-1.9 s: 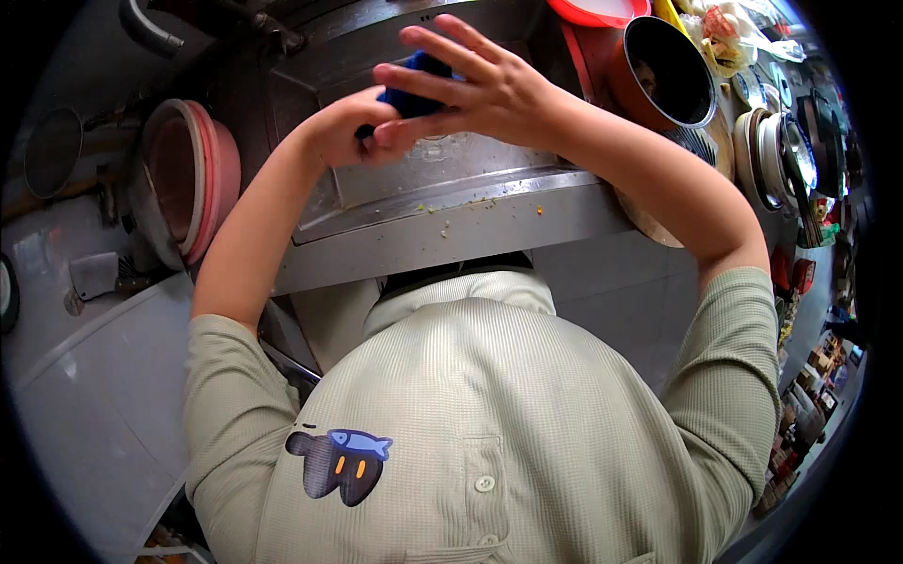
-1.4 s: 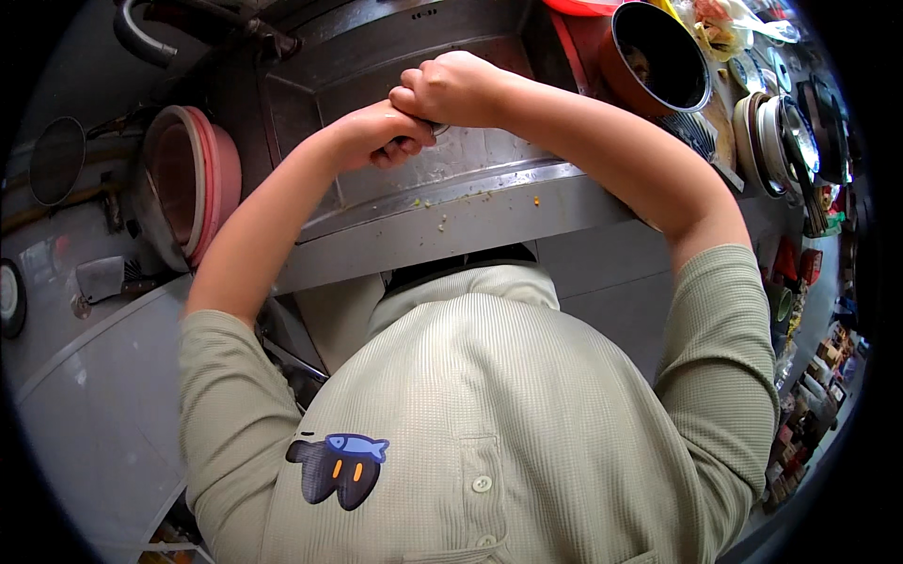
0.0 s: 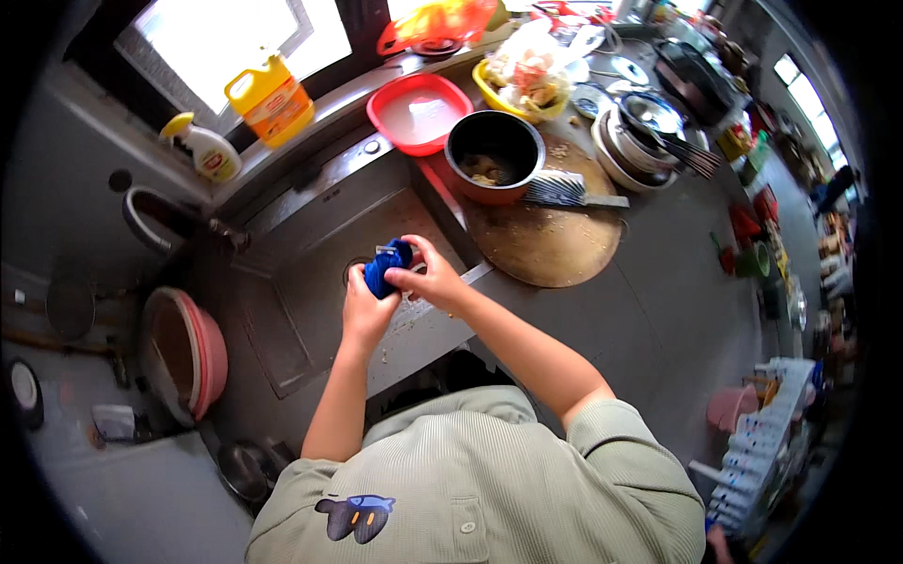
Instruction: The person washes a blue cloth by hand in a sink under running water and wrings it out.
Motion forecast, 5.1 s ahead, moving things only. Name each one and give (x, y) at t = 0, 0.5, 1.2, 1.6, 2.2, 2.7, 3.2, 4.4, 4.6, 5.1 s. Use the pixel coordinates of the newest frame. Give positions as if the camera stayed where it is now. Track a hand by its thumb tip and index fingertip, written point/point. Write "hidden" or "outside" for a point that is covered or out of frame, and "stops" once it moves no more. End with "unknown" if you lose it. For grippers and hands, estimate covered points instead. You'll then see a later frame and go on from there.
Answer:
blue cloth: (385, 268) (489, 341) (682, 430) (713, 454) (745, 412) (747, 346) (784, 369) (786, 283) (783, 284) (772, 273)
left hand: (400, 286)/(373, 267) (492, 348)/(474, 323) (690, 423)/(687, 427) (718, 436)/(715, 451) (747, 386)/(742, 407) (751, 339)/(766, 346) (788, 357)/(791, 373) (792, 282)/(786, 285) (789, 288)/(782, 284) (775, 279)/(775, 270)
right hand: (394, 275)/(405, 235) (518, 354)/(528, 310) (695, 436)/(681, 414) (714, 454)/(711, 447) (754, 420)/(752, 404) (801, 383)/(802, 356) (788, 381)/(784, 371) (803, 326)/(803, 325) (800, 327)/(801, 326) (787, 347)/(786, 348)

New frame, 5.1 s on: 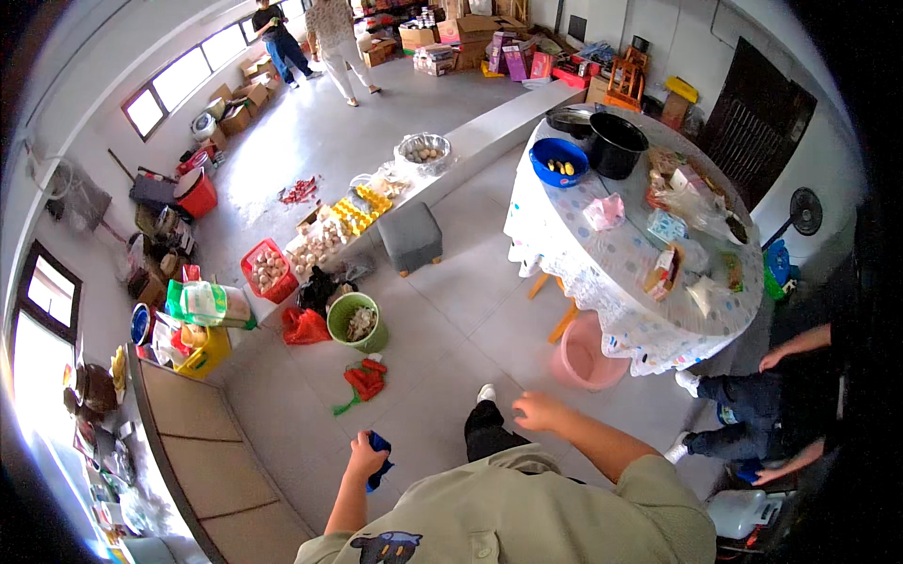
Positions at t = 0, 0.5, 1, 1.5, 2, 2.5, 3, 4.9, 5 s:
blue cloth: (378, 458) (368, 421) (360, 391) (352, 343) (351, 296) hidden hidden (454, 56) (453, 56)
left hand: (386, 451)/(367, 431) (399, 445)/(391, 435) (382, 371)/(380, 366) (376, 333)/(378, 336) (376, 286)/(378, 290) (415, 214)/(411, 218) (426, 186)/(423, 190) (468, 65)/(463, 67) (467, 65)/(463, 67)
right hand: (518, 418)/(516, 405) (554, 389)/(556, 390) (516, 357)/(518, 364) (486, 328)/(490, 330) (486, 272)/(486, 279) (496, 263)/(497, 268) (498, 253)/(502, 266) (517, 104)/(519, 112) (516, 103)/(518, 111)

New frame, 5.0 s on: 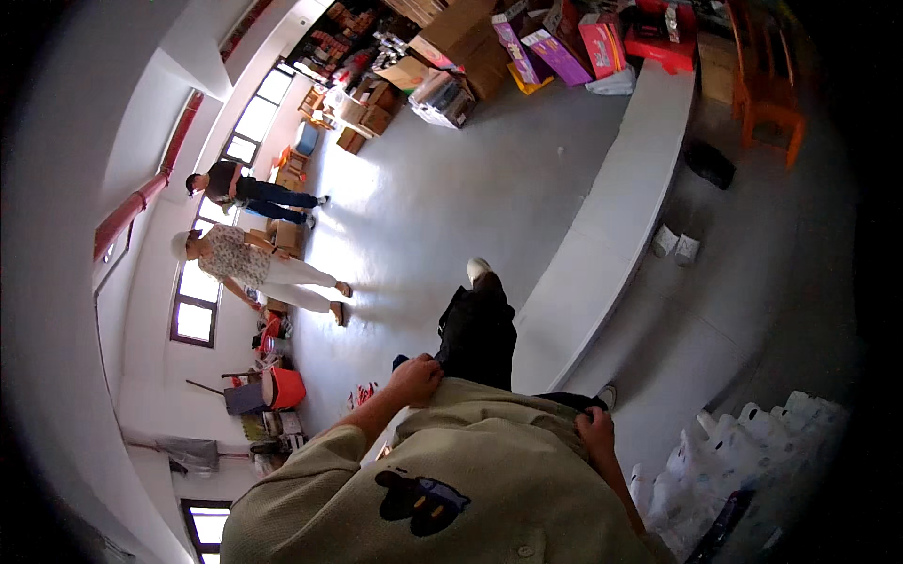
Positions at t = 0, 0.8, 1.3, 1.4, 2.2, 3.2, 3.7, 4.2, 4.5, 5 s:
blue cloth: (399, 364) (412, 263) (398, 255) (393, 262) (395, 187) (376, 202) (369, 211) (375, 214) hidden hidden
left hand: (439, 372)/(436, 371) (435, 259)/(435, 266) (416, 231)/(420, 238) (410, 236)/(415, 243) (392, 182)/(391, 185) (383, 182)/(387, 187) (379, 190)/(382, 199) (380, 197)/(383, 204) (387, 198)/(389, 204) (387, 202)/(390, 207)
right hand: (580, 414)/(590, 409) (548, 300)/(561, 298) (536, 160)/(545, 154) (532, 139)/(539, 139) (520, 87)/(523, 88) (475, 94)/(479, 95) (469, 104)/(470, 104) (335, 67)/(336, 67) (277, 61)/(279, 59) (284, 59)/(283, 58)

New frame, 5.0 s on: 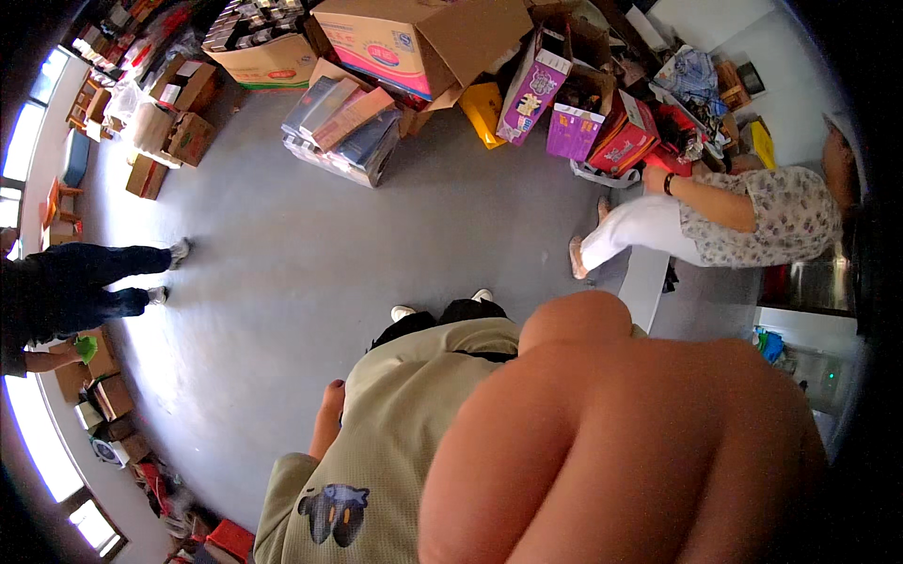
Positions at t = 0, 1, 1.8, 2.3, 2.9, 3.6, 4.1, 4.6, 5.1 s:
left hand: (348, 378)/(349, 380) (357, 370)/(356, 371) (343, 356)/(343, 356) (345, 366)/(346, 366) (344, 362)/(344, 364) (344, 359)/(342, 359) (344, 357)/(345, 358) (341, 354)/(339, 359) (339, 352)/(336, 357)
right hand: outside (513, 289)/(515, 281) (521, 307)/(525, 305) (517, 297)/(520, 295) (515, 297)/(519, 296) (509, 292)/(513, 290) stops

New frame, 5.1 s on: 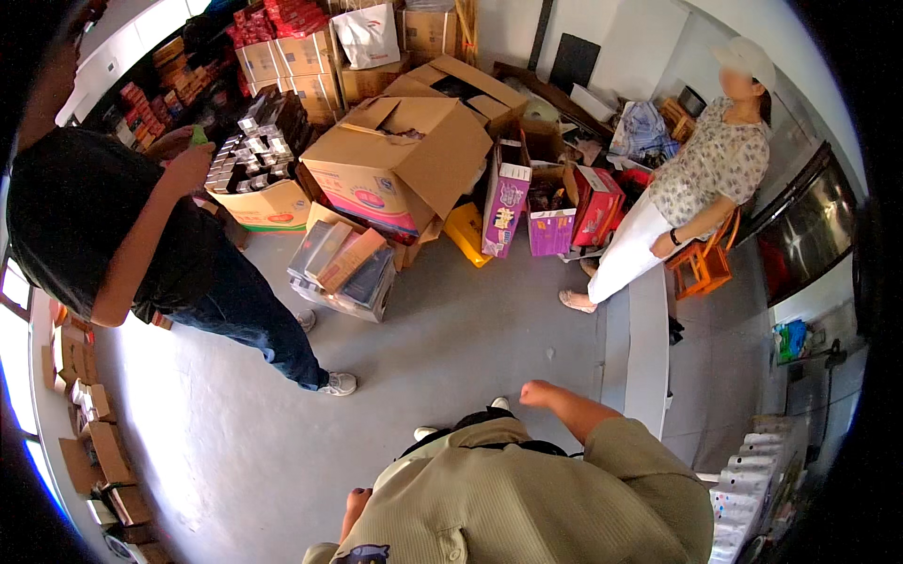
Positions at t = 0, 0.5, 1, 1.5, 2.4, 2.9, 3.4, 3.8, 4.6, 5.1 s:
left hand: (370, 486)/(368, 491) (371, 486)/(368, 490) (372, 488)/(370, 492) (373, 489)/(371, 494) (370, 488)/(369, 494) (368, 480)/(365, 485) (373, 493)/(371, 499) (373, 493)/(372, 499) (372, 469)/(370, 471) (376, 443)/(369, 440)
right hand: (521, 398)/(523, 396) (523, 400)/(524, 400) (523, 402)/(524, 401) (522, 403)/(523, 401) (522, 390)/(525, 389) (525, 379)/(529, 377) (526, 377)/(528, 376) (530, 380)/(533, 379) (545, 390)/(553, 390) (569, 409)/(569, 408)

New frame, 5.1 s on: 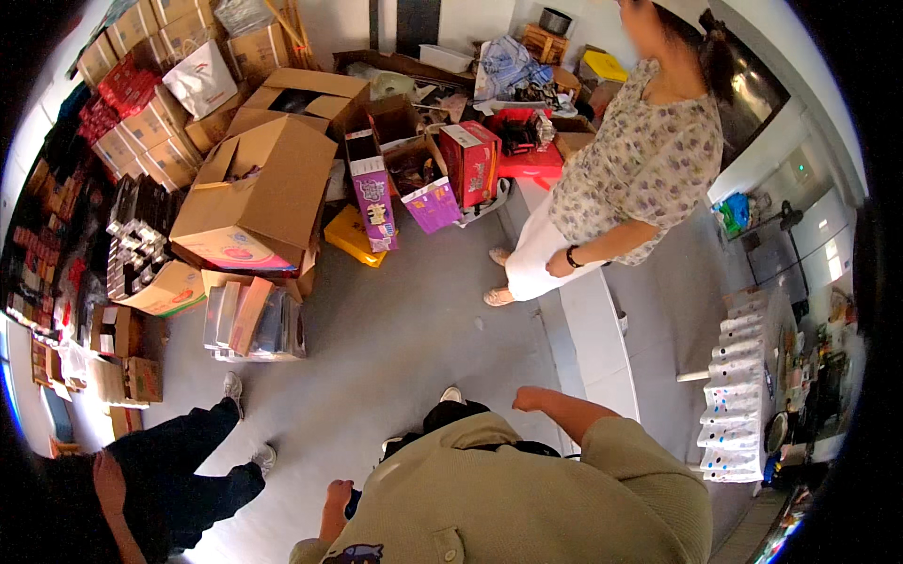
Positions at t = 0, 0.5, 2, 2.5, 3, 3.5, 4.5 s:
blue cloth: (351, 502) (357, 487) (322, 381) (316, 399) (363, 305) (369, 270) (379, 211)
left hand: (357, 482)/(350, 481) (365, 467)/(356, 462) (331, 354)/(327, 360) (331, 370)/(326, 375) (378, 279)/(376, 285) (407, 262)/(405, 274) (398, 200)/(380, 186)
right hand: (515, 407)/(515, 405) (542, 414)/(536, 415) (504, 371)/(522, 381) (503, 332)/(518, 342) (541, 275)/(539, 280) (537, 227)/(540, 232) (520, 162)/(524, 166)

